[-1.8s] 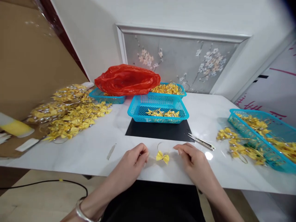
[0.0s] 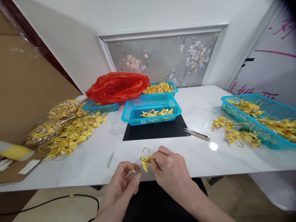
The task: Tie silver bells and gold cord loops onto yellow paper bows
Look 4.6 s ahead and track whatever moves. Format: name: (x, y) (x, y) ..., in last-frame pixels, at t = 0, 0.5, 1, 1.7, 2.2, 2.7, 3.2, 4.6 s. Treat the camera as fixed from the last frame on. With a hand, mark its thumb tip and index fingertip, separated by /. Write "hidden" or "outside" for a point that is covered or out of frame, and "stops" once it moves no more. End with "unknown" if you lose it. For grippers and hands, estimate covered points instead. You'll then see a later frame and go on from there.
yellow bow with silver bell and gold loop: (146, 162) (140, 163) (142, 168) (140, 174) (139, 178) (140, 173) (134, 161) (140, 161)
metal thread snips: (197, 134) (197, 134) (197, 134) (197, 134) (197, 134) (197, 134) (189, 131) (152, 163)
thin gold thread: hidden hidden hidden (172, 136) (189, 135) (190, 135) (171, 146) (171, 146)
left hand: (139, 170)/(135, 169) (146, 163)/(147, 166) (144, 168)/(149, 175) (145, 169)/(142, 184) (144, 173)/(143, 187) (146, 169)/(143, 184) (143, 162)/(139, 156) (148, 165)/(142, 159)
right hand: (156, 158)/(152, 164) (155, 161)/(150, 170) (161, 163)/(151, 169) (181, 136)/(173, 139) (216, 115)/(213, 120) (213, 121)/(211, 126) (188, 132)/(185, 126) (160, 164)/(153, 164)

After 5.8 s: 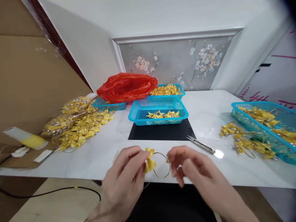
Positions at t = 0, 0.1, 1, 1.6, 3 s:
yellow bow with silver bell and gold loop: (150, 162) (150, 165) (145, 169) (147, 168) (130, 190)
left hand: (138, 158)/(151, 157) (137, 161)/(151, 158) (137, 161)/(146, 154) (147, 154)/(144, 172) (144, 162)/(146, 177)
right hand: (179, 153)/(169, 155) (166, 161)/(157, 163) (150, 161)/(152, 170) (154, 154)/(152, 158) (153, 155)/(151, 160)

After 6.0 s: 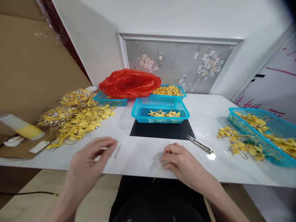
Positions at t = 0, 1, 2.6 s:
thin gold thread: (156, 173) (157, 173) (148, 147)
left hand: (112, 146)/(112, 145) (32, 159)/(22, 153) (126, 147)/(122, 156)
right hand: (166, 161)/(161, 166) (163, 155)/(167, 164) (173, 142)/(176, 152)

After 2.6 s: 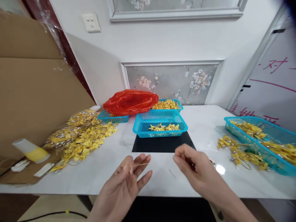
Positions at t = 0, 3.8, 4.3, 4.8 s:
yellow bow with silver bell and gold loop: hidden (156, 113) (153, 111) (172, 136)
left hand: (133, 163)/(130, 173) (160, 107)/(159, 106) (156, 106)/(156, 105) (168, 123)/(171, 126)

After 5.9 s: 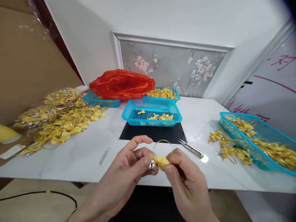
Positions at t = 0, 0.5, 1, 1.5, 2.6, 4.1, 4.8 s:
yellow bow with silver bell and gold loop: (160, 162) (160, 161) (159, 162) (159, 164) (156, 165) (155, 171) (148, 160)
thin gold thread: hidden hidden hidden hidden hidden (159, 145) (160, 168)
left hand: (155, 155)/(153, 143) (158, 154)/(153, 157) (156, 169)/(155, 166) (156, 165)/(157, 167) (145, 169)/(155, 169) (159, 177)/(162, 171) (145, 156)/(147, 157)
right hand: (167, 164)/(165, 175) (165, 160)/(162, 170) (166, 165)/(168, 173) (166, 159)/(165, 173) (160, 173)/(164, 171) (161, 169)/(161, 182) (167, 167)/(159, 172)

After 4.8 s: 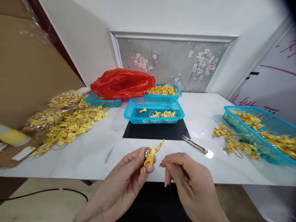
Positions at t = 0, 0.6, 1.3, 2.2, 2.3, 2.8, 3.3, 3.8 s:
yellow bow with silver bell and gold loop: (150, 157) (147, 151) (153, 155) (150, 161) (147, 161) (151, 155) (151, 157) (154, 162)
left hand: (148, 153)/(149, 153) (140, 155)/(147, 148) (153, 151)/(153, 152) (152, 157)/(154, 161) (154, 162)/(152, 162) (155, 159)/(154, 155) (155, 151)/(153, 153) (153, 156)/(156, 157)
right hand: (169, 163)/(162, 168) (171, 154)/(157, 151) (173, 158)/(160, 155) (166, 162)/(154, 164) (168, 162)/(155, 164) (171, 159)/(160, 155) (167, 161)/(158, 159) (167, 159)/(157, 162)

